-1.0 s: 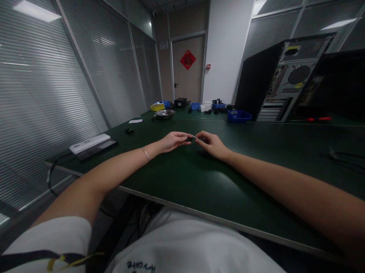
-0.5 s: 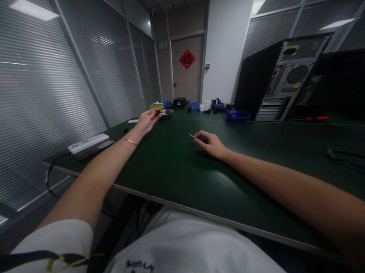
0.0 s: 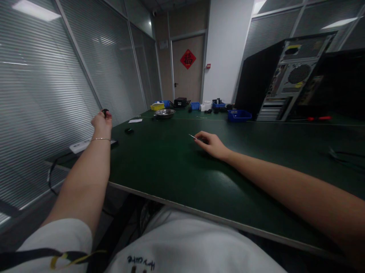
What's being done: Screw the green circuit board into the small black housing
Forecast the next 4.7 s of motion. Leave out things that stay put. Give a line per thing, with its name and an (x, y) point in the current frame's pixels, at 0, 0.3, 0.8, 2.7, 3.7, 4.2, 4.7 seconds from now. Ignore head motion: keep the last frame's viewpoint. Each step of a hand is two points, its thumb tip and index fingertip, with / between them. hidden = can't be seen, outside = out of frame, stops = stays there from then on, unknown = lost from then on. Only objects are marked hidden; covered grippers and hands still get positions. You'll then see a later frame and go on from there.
small black housing with green circuit board: (105, 112) (149, 111) (188, 137) (185, 132) (182, 131) (189, 138) (189, 135)
left hand: (102, 103)/(103, 103) (146, 109)/(147, 108) (189, 142)/(189, 137) (186, 135)/(184, 131) (187, 135)/(184, 134) (189, 140)/(193, 134) (188, 137)/(191, 132)

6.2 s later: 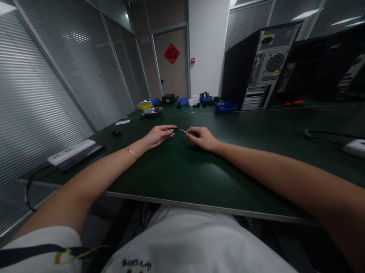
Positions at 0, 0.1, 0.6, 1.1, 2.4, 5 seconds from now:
small black housing with green circuit board: (174, 130) (177, 133) (181, 136) (177, 134) (183, 138) (103, 118)
left hand: (173, 133)/(176, 127) (175, 136)/(178, 131) (179, 139)/(183, 133) (177, 136)/(180, 130) (181, 140)/(185, 135) (99, 112)/(101, 113)

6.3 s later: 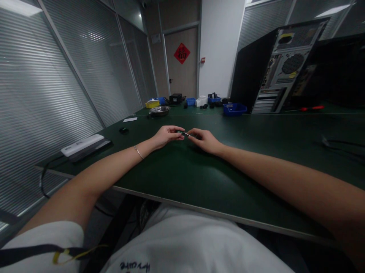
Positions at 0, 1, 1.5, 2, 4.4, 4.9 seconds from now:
small black housing with green circuit board: (182, 133) (181, 127) (178, 125) (183, 132) hidden hidden
left hand: (181, 136)/(184, 131) (178, 130)/(179, 125) (178, 130)/(179, 125) (181, 135)/(185, 128) unknown

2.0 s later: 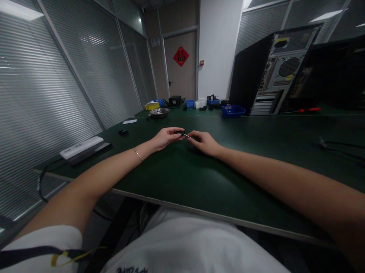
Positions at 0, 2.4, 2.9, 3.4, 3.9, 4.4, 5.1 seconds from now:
small black housing with green circuit board: (182, 134) hidden hidden (113, 118) (133, 114) (183, 142) (187, 139)

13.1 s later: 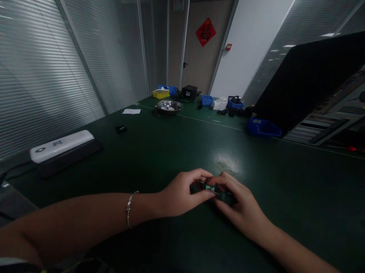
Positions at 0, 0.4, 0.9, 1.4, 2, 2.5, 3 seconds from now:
small black housing with green circuit board: (204, 187) (203, 184) (201, 182) (202, 178) (198, 174) (199, 177) (202, 179)
small green-and-black screwdriver: (224, 196) (222, 190) (216, 187) (216, 183) (211, 178) (214, 181) (213, 184)
left hand: (216, 195)/(219, 183) (215, 192)/(218, 182) (212, 189)/(215, 179) (211, 187)/(212, 177) (206, 181)/(209, 172) (209, 185)/(209, 176) (206, 180)/(208, 179)
right hand: (216, 196)/(209, 188) (213, 192)/(208, 184) (211, 188)/(206, 181) (209, 188)/(205, 178) (200, 179)/(199, 173) (203, 183)/(203, 180) (204, 186)/(202, 185)

